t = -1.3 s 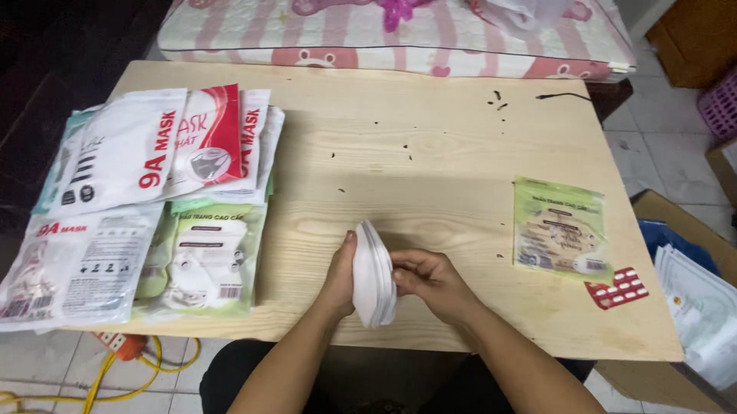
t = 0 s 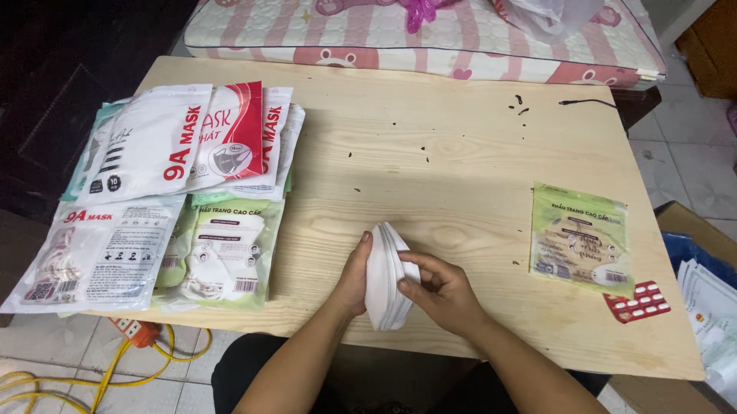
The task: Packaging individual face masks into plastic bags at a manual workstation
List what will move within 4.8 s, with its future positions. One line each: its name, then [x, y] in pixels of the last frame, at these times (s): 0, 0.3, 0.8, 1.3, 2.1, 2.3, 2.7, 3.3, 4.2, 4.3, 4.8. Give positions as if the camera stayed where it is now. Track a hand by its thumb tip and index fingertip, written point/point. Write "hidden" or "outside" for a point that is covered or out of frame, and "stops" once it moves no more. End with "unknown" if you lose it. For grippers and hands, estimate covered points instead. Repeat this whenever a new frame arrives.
stack of white face masks: [389, 277] [388, 277] [389, 278] [390, 278] [391, 278] [392, 279] [392, 278] [394, 280] [393, 279] [394, 276] [415, 233]
left hand: [371, 234]/[395, 243] [370, 233]/[401, 240] [373, 238]/[397, 243] [374, 232]/[402, 240] [371, 236]/[395, 242] [373, 239]/[393, 245] [373, 236]/[397, 244] [375, 240]/[396, 248] [377, 237]/[397, 250] [380, 236]/[393, 249] [393, 253]/[398, 252]
right hand: [405, 285]/[400, 255] [406, 279]/[401, 238] [401, 288]/[397, 263] [403, 281]/[400, 245] [406, 279]/[394, 255] [403, 284]/[399, 262] [400, 287]/[399, 263] [405, 284]/[398, 264] [410, 281]/[404, 246] [411, 280]/[415, 231] [444, 243]/[455, 218]

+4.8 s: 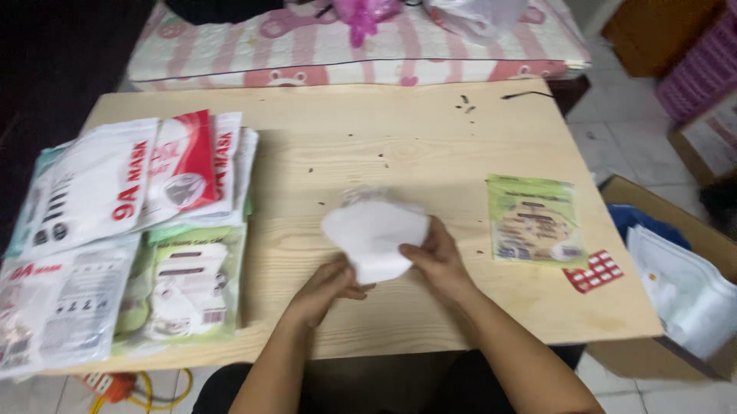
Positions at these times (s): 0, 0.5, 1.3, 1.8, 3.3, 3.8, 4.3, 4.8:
stack of white face masks: [375, 238] [361, 240] [314, 231] [325, 234] [448, 284] [424, 272] [388, 288] [358, 298]
green plastic mask bag: [534, 220] [534, 220] [430, 217] [409, 256] [380, 251] [395, 255] [397, 291] [370, 293]
left hand: [355, 261]/[364, 258] [362, 263]/[366, 271] [328, 248]/[328, 231] [336, 248]/[334, 234] [403, 269]/[401, 262] [424, 286]/[423, 265] [419, 311]/[414, 290] [338, 300]/[337, 282]
right hand: [403, 243]/[411, 218] [392, 258]/[394, 232] [421, 236]/[427, 246] [400, 259]/[402, 232] [472, 287]/[472, 261] [435, 278]/[436, 261] [417, 275]/[413, 249] [448, 247]/[448, 235]

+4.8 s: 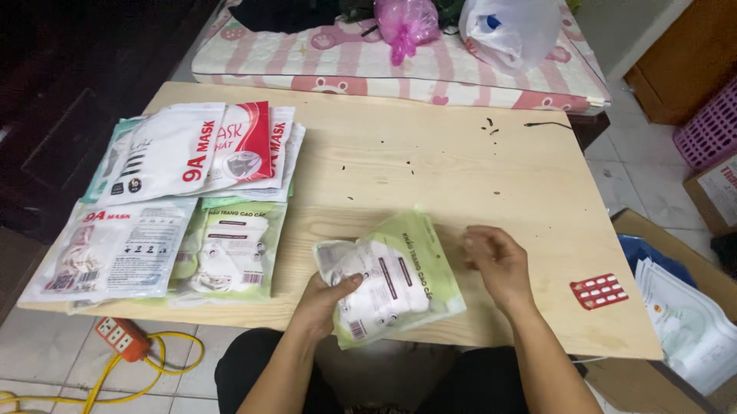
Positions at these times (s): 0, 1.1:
stack of white face masks: [378, 282] [270, 208]
green plastic mask bag: [389, 278] [268, 199]
left hand: [360, 280]/[359, 266] [200, 317]/[177, 294]
right hand: [467, 242]/[468, 232] [292, 214]/[302, 192]

